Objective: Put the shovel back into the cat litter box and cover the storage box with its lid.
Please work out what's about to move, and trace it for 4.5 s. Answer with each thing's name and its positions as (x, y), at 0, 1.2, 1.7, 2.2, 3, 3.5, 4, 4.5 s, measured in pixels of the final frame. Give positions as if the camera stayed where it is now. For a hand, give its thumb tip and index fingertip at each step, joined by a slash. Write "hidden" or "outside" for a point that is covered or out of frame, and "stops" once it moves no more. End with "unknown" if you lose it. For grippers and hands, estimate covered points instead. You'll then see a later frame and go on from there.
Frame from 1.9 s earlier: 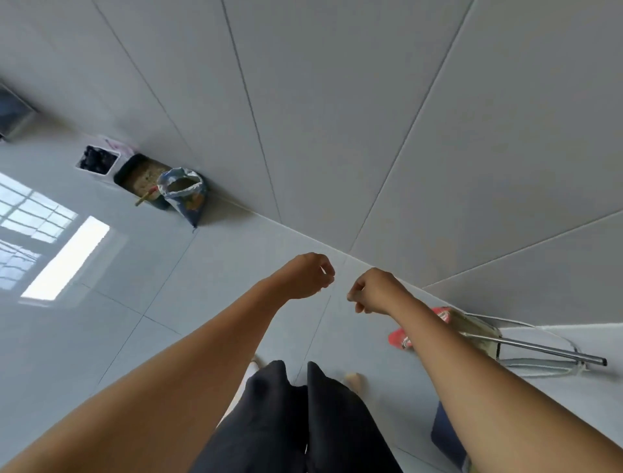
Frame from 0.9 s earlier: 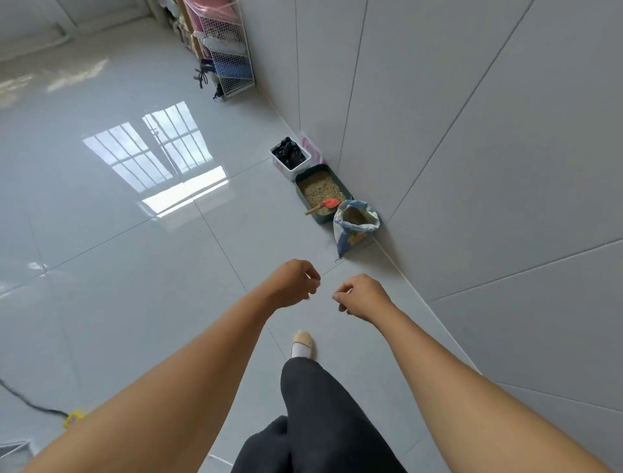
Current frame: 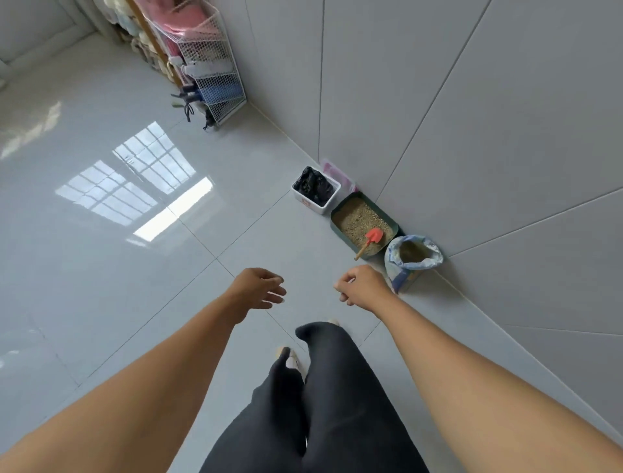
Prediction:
left hand: (278, 280)/(282, 286) (317, 179)/(317, 184) (327, 215)/(327, 220) (335, 227)/(335, 230) (361, 228)/(360, 229) (361, 227)/(359, 227) (356, 221)/(354, 218) (368, 222)/(367, 218)
right hand: (340, 284)/(340, 288) (337, 201)/(335, 203) (336, 228)/(334, 230) (346, 237)/(344, 237) (365, 226)/(366, 227) (367, 232)/(370, 233) (372, 241)/(377, 235) (384, 240)/(382, 242)

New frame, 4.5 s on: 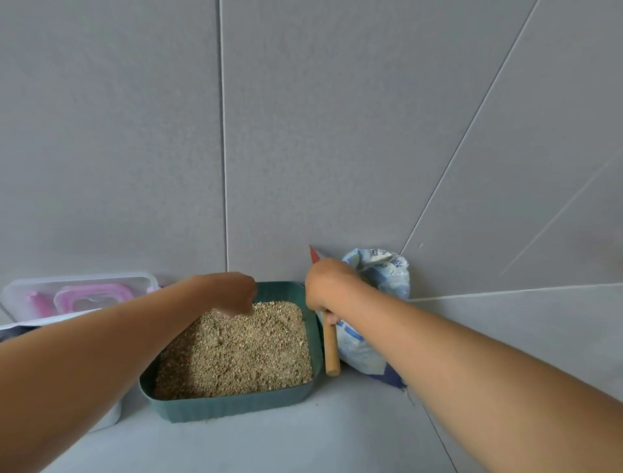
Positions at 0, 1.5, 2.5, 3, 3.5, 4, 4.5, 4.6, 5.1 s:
clear lid with pink handle: (83, 296) (97, 295) (65, 297) (54, 337) (54, 347) (26, 371) outside outside (0, 398)
white storage box with black bag inside: (44, 330) (44, 330) (44, 330) (44, 330) (44, 330) (49, 425) (18, 457) (16, 459) (22, 457)
left hand: (255, 308)/(245, 306) (50, 320)/(54, 314) (87, 317)/(86, 305) outside outside outside outside outside outside
right hand: (328, 300)/(333, 303) (122, 318)/(128, 291) (113, 285)/(109, 262) (112, 347)/(104, 323) (79, 348)/(100, 331) (78, 370)/(106, 347) (41, 375)/(84, 373) (52, 377)/(86, 372) (54, 371)/(85, 369)

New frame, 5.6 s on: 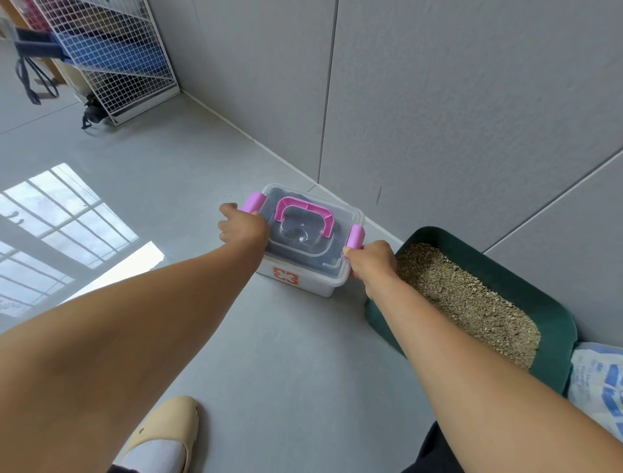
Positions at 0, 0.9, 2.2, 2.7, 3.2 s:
clear lid with pink handle: (303, 230) (305, 230) (344, 220) (357, 214) (360, 213)
white storage box with black bag inside: (300, 272) (300, 272) (335, 263) (348, 258) (356, 259)
left hand: (250, 212)/(232, 207) (252, 218)/(249, 224) (315, 220)/(283, 206) (339, 217)/(302, 207) (350, 213)/(345, 196)
right hand: (342, 249)/(360, 248) (344, 251)/(346, 259) (362, 247)/(367, 230) (376, 243)/(389, 225) (384, 235)/(384, 229)

